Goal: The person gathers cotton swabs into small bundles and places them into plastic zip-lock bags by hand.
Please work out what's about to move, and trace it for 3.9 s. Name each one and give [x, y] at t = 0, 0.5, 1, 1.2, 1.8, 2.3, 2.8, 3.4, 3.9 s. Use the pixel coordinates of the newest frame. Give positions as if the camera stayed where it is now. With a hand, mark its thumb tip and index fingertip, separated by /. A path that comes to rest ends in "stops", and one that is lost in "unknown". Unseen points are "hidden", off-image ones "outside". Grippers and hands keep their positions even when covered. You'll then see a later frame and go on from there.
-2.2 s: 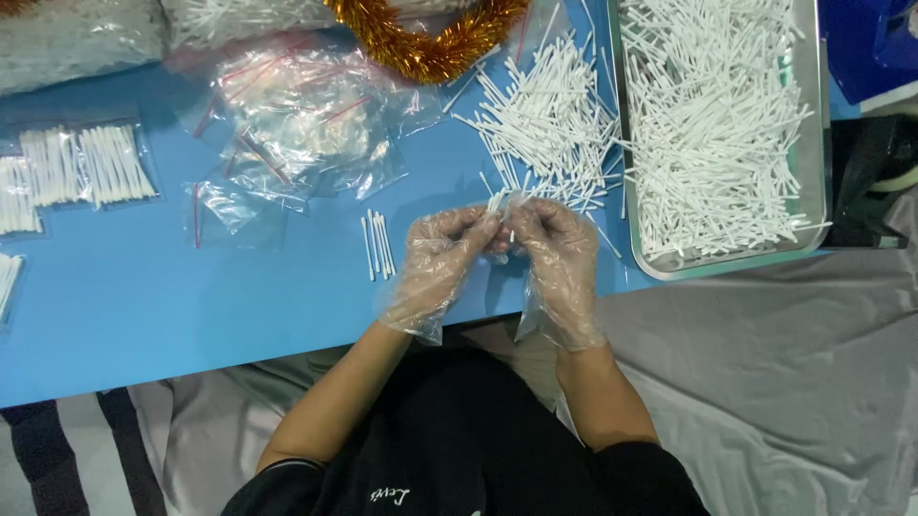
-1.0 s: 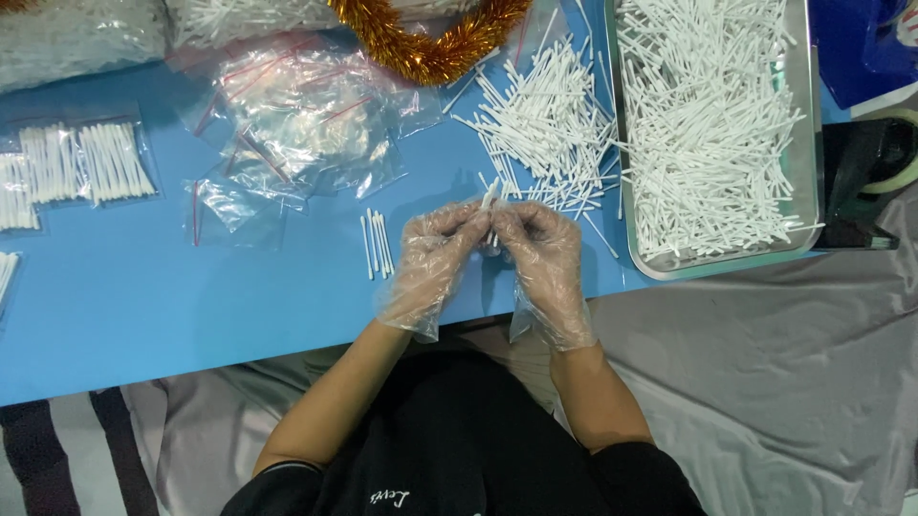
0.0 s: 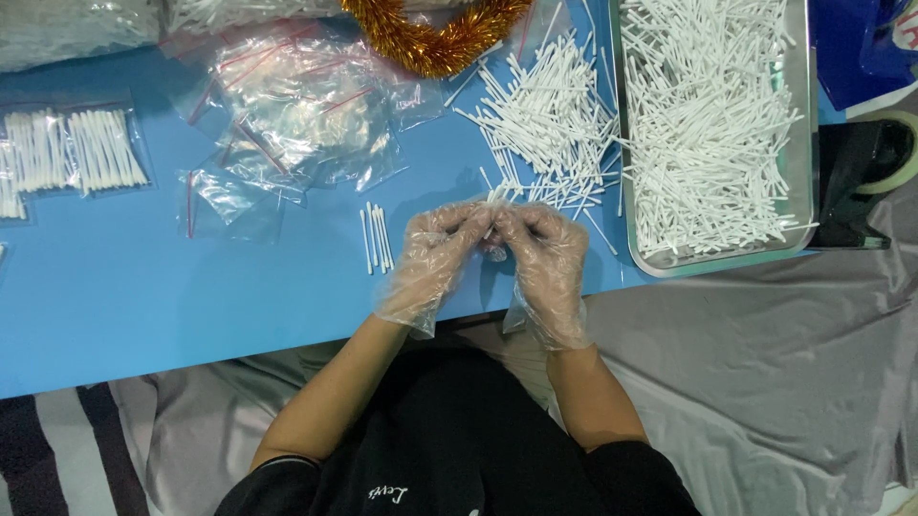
small bundle of white cotton swabs: [496, 214] [498, 211] [465, 220] [424, 236] [374, 235] stops
small bundle of white cotton swabs: hidden hidden hidden hidden hidden [469, 213] [466, 212] [443, 243] [423, 238]
left hand: [498, 209]/[504, 207] [494, 223]/[490, 183] [452, 247]/[437, 196] [371, 265]/[350, 232] [380, 273]/[329, 243] [363, 269]/[327, 245] [365, 279]/[360, 266] [450, 252]/[459, 247] [426, 239]/[434, 249]
right hand: [491, 213]/[494, 232] [494, 213]/[496, 231] [460, 223]/[470, 241] [412, 228]/[427, 252] [382, 240]/[394, 238] [478, 233]/[489, 227] [475, 226]/[485, 233] [455, 264]/[460, 268] [485, 218]/[496, 216]

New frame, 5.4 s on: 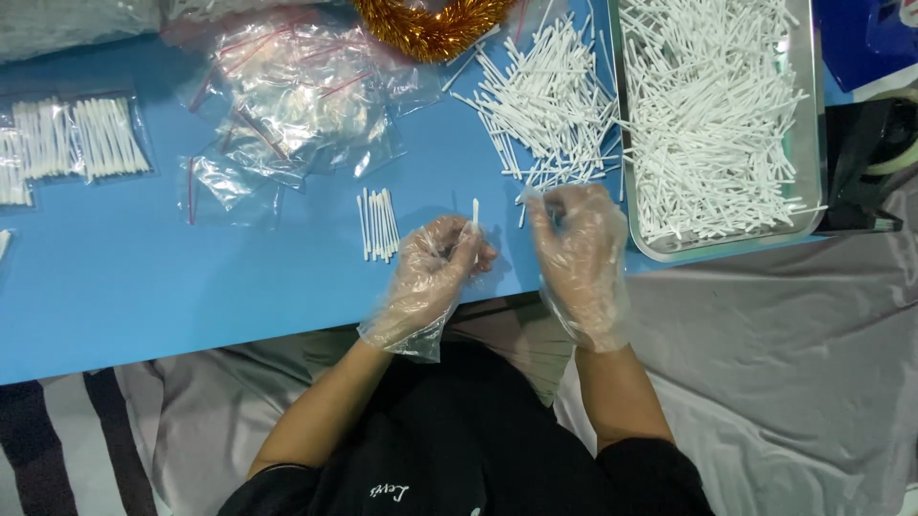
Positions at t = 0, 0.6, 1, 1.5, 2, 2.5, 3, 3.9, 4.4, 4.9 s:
small bundle of white cotton swabs: [475, 226] [471, 223] [472, 222] [477, 215] [495, 228] [450, 205] [430, 198] [460, 210] [448, 205] [431, 208]
left hand: [476, 227]/[488, 239] [472, 224]/[484, 235] [473, 224]/[484, 233] [476, 213]/[484, 222] [495, 233]/[504, 245] [455, 214]/[462, 216] [442, 193]/[449, 206] [465, 212]/[476, 216] [450, 205]/[459, 201] [442, 215]/[447, 205]
right hand: [530, 195]/[545, 200] [507, 166]/[528, 174] [521, 173]/[529, 187] [550, 248]/[562, 257] [514, 207]/[519, 217] [482, 173]/[499, 181] [463, 192]/[491, 181] [460, 187]/[460, 190] [471, 210]/[479, 216] [480, 222]/[477, 219]

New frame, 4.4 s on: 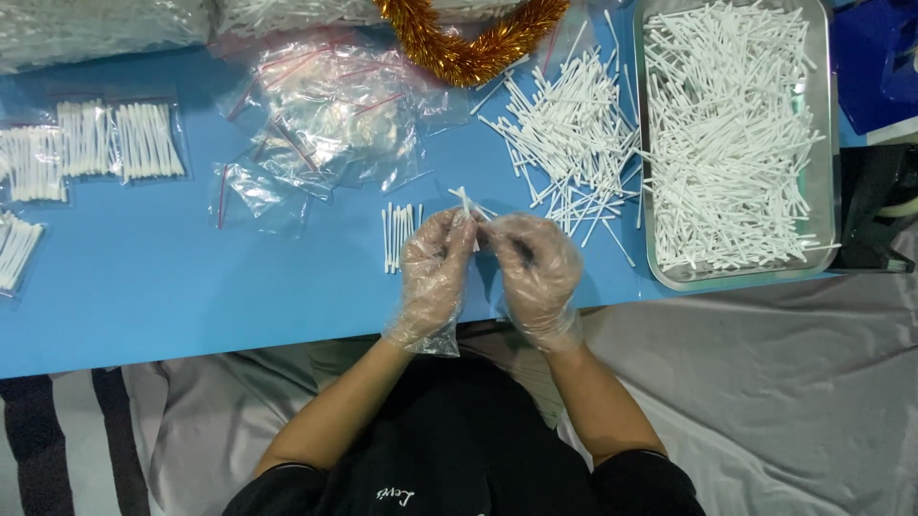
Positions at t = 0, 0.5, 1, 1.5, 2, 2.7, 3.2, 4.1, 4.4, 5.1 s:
small bundle of white cotton swabs: [469, 218] [452, 219] [433, 238] [471, 218] [484, 220] [488, 220] [491, 220] [493, 220] [495, 221] [494, 234]
left hand: [471, 218]/[480, 215] [463, 226]/[467, 217] [440, 236]/[447, 230] [475, 226]/[482, 223] [497, 234]/[484, 215] [496, 237]/[485, 209] [498, 236]/[486, 209] [508, 227]/[506, 222] [508, 234]/[512, 231] [489, 255]/[501, 229]
right hand: [492, 223]/[500, 229] [498, 235]/[497, 232] [489, 216]/[503, 225] [480, 246]/[486, 258] [554, 189]/[566, 182] [561, 168]/[570, 170] [573, 180]/[575, 190] [516, 247]/[511, 269] [504, 247]/[502, 279] [493, 245]/[492, 266]

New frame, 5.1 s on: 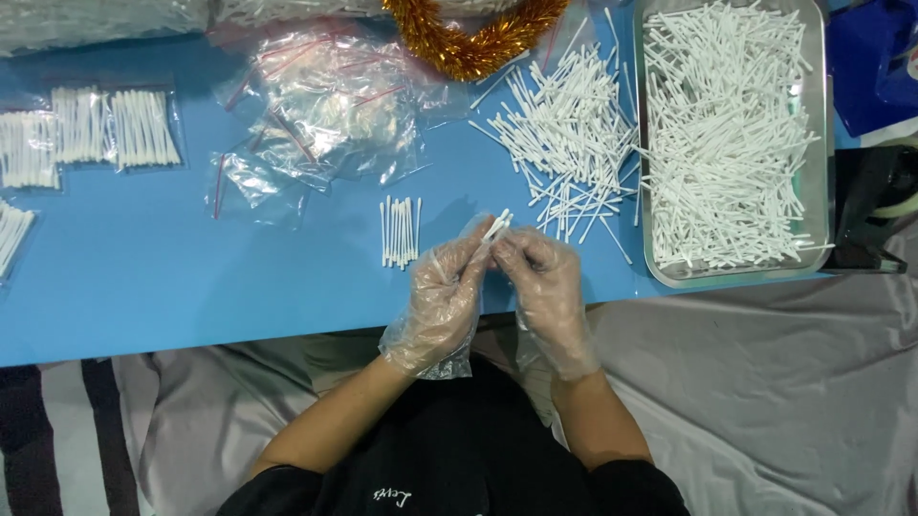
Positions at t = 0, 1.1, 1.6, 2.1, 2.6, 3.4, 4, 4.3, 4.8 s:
small bundle of white cotton swabs: [495, 231] [414, 222] [398, 226] hidden hidden hidden hidden hidden hidden
small bundle of white cotton swabs: hidden hidden hidden hidden hidden [542, 210] [511, 202] [506, 204] [520, 211]
left hand: [490, 251]/[502, 225] [402, 263]/[361, 231] [395, 268]/[368, 238] [400, 262]/[361, 230] [442, 270]/[442, 249] [514, 222]/[511, 200] [521, 206]/[519, 223] [525, 204]/[523, 221] [527, 224]/[530, 233]
right hand: [493, 241]/[492, 262] [404, 224]/[422, 233] [406, 237]/[417, 240] [418, 234]/[426, 231] [510, 157]/[538, 146] [544, 159]/[541, 173] [514, 239]/[524, 263] [521, 237]/[515, 247] [519, 243]/[532, 279]

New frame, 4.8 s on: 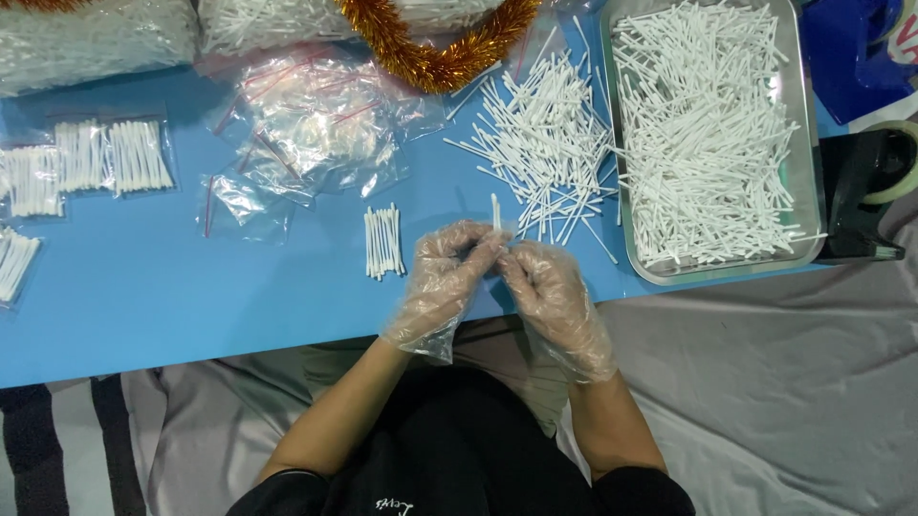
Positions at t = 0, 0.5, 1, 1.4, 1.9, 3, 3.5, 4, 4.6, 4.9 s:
small bundle of white cotton swabs: [498, 224] [471, 218] [471, 220] [471, 218] [455, 218] [426, 237] [421, 241] [416, 236] [386, 241] [385, 243]
left hand: [505, 236]/[509, 244] [477, 226]/[486, 230] [479, 224]/[488, 227] [479, 220]/[487, 225] [461, 231]/[464, 225] [428, 251]/[438, 255] [426, 254]/[433, 256] [380, 267]/[379, 259] [412, 286]/[351, 239] [407, 278]/[356, 242]
right hand: [499, 254]/[515, 288] [483, 160]/[492, 158] [487, 150]/[492, 162] [501, 159]/[497, 174] [449, 227]/[452, 245] [442, 222]/[433, 200] [414, 241]/[423, 250] [404, 234]/[425, 256] [377, 237]/[389, 249] [399, 247]/[401, 254]

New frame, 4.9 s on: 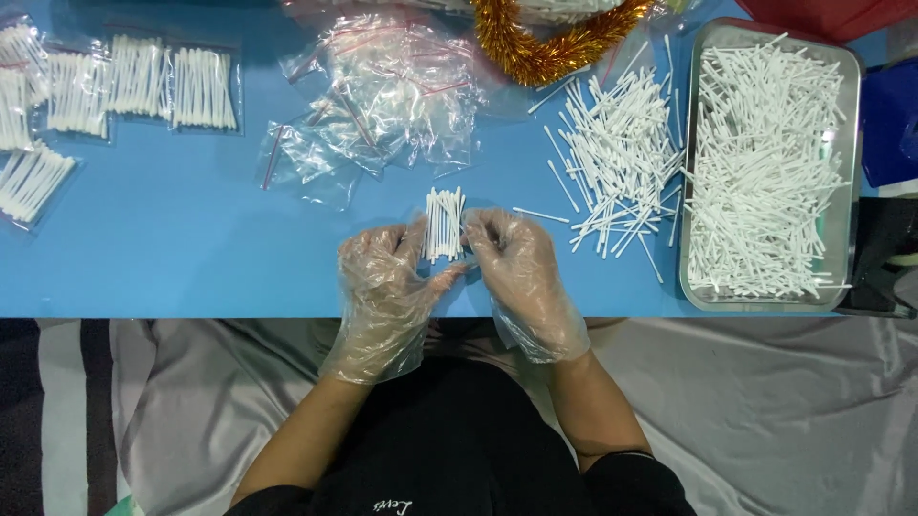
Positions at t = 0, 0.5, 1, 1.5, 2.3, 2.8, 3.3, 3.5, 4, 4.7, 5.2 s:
single white cotton swab: [541, 215] [541, 215] [462, 219] hidden hidden hidden hidden hidden hidden hidden hidden
small clear zip-lock bag: [308, 165] [308, 165] [308, 165] [308, 165] [308, 165] [300, 158] [432, 124] [474, 84] [478, 73] stops
left hand: [474, 262]/[428, 218] [473, 257]/[425, 215] [464, 272]/[427, 219] [460, 267]/[426, 220] [326, 206]/[294, 179] [266, 172]/[259, 181] [416, 124]/[405, 137] [463, 97]/[452, 86] [513, 111]/outside [499, 93]/outside [508, 106]/outside
right hand: [470, 230]/[468, 238] [531, 194]/[532, 197] [454, 229]/[471, 238] [462, 226]/[475, 239] [463, 209]/[481, 218] [472, 212]/[483, 219] [468, 148]/[487, 142] [479, 53]/[486, 86] [500, 67]/[500, 81] [502, 58]/[500, 88] [498, 60]/[499, 90]

